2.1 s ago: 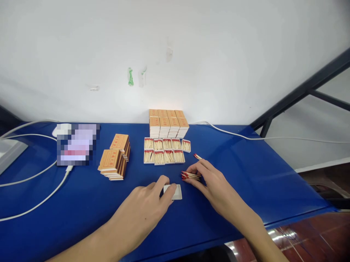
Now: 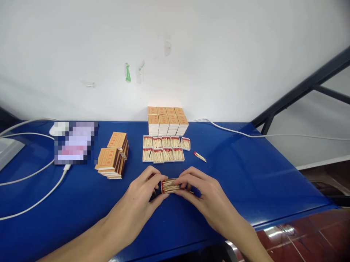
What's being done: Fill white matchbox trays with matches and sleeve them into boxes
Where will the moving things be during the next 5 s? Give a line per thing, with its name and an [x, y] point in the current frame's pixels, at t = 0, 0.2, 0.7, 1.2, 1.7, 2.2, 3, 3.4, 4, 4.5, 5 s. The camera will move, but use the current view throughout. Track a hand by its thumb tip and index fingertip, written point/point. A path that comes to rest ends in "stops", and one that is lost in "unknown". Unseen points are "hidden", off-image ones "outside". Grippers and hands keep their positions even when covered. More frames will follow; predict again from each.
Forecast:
small bunch of red-tipped matches: hidden hidden [189, 176] [189, 176] [189, 176] [189, 176] [189, 175] [192, 180] [180, 184] [169, 189] [168, 189]
single red-tipped match: hidden hidden [183, 192] [189, 189] [168, 184] hidden hidden hidden hidden hidden hidden
left hand: [166, 190]/[171, 183] [165, 192]/[171, 183] [163, 185]/[167, 178] [165, 187]/[169, 176] [164, 190]/[168, 182] [165, 189]/[170, 181] [167, 193]/[171, 179] [166, 193]/[172, 183] [167, 195]/[172, 184] stops
right hand: [177, 188]/[173, 189] [176, 185]/[172, 186] [186, 191]/[186, 192] [194, 187]/[193, 192] [173, 182]/[171, 186] [172, 201]/[172, 175] [192, 179]/[191, 171] [192, 178]/[191, 182] [183, 182]/[180, 188] [170, 186]/[166, 189] [171, 185]/[169, 185]

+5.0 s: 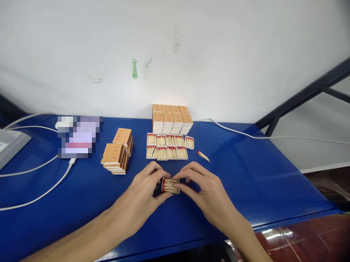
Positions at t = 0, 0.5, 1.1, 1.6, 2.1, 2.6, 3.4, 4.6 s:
few red-tipped matches: [203, 156] [203, 156] [203, 156] [203, 156] [203, 156] [203, 155] [176, 186] [174, 186]
left hand: [172, 188]/[174, 183] [160, 185]/[177, 166] [159, 179]/[174, 165] [154, 183]/[175, 168] [167, 193]/[180, 173] [166, 193]/[177, 172] [167, 193]/[177, 170] [168, 192]/[176, 177]
right hand: [175, 182]/[173, 182] [176, 198]/[172, 172] [174, 197]/[170, 178] [177, 199]/[170, 170] [183, 196]/[175, 178] [203, 152]/[204, 156] [185, 184]/[180, 189] [178, 188]/[177, 193]

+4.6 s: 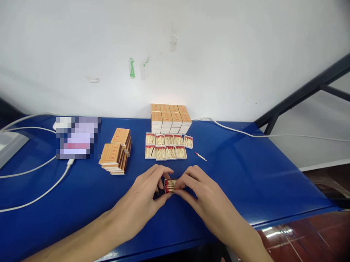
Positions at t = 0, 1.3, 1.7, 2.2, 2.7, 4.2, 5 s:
right hand: [176, 188]/[176, 192] [173, 189]/[165, 191] [174, 189]/[166, 189] [188, 189]/[185, 192] [190, 187]/[187, 191] [176, 187]/[171, 189] [194, 165]/[193, 165]

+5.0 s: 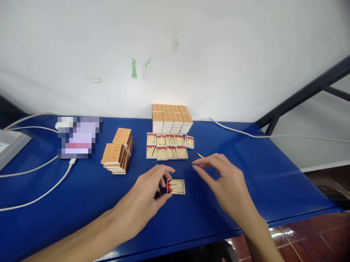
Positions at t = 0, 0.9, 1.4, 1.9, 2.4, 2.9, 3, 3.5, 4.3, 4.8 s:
single red-tipped match: [201, 156] [185, 151] [180, 149] hidden hidden hidden hidden hidden hidden hidden
right hand: [196, 165]/[194, 165] [187, 152]/[186, 157] [183, 149]/[183, 155] [184, 146]/[180, 147] [186, 146]/[179, 148] [189, 150]/[184, 149] [189, 151]/[183, 149] [186, 153]/[186, 158] [184, 152]/[184, 156] [183, 151]/[181, 153]

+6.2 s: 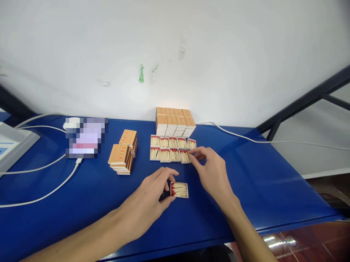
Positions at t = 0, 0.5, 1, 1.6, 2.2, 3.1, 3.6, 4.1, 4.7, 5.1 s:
white matchbox tray: [179, 190] [178, 188] [179, 187] [183, 186] [183, 186] [196, 158] [194, 156] stops
left hand: [169, 194]/[180, 177] [167, 194]/[179, 178] [166, 189]/[178, 175] [168, 179]/[177, 166] [169, 178]/[182, 178] [165, 168]/[163, 146] [168, 162]/[153, 138] [168, 162]/[161, 137] [174, 169]/[162, 142] [172, 169]/[161, 142]
right hand: [191, 154]/[188, 155] [190, 156]/[189, 153] [193, 159]/[191, 152] [184, 196]/[183, 177] [181, 194]/[181, 177] [196, 162]/[198, 148] [194, 159]/[198, 140] stops

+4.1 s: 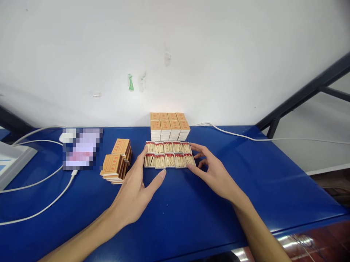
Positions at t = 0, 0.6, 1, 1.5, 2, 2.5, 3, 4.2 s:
left hand: [162, 170]/[153, 145] [169, 177]/[157, 148] [167, 176]/[155, 149] [165, 176]/[155, 150] [166, 176]/[156, 150] [164, 175]/[154, 149] [162, 176]/[154, 149] [163, 178]/[152, 148]
right hand: [189, 163]/[189, 143] [189, 165]/[190, 144] [189, 165]/[190, 144] [189, 165]/[191, 145] [189, 165]/[190, 146] [188, 165]/[187, 147] [199, 138]/[193, 134] [182, 115]/[169, 115]

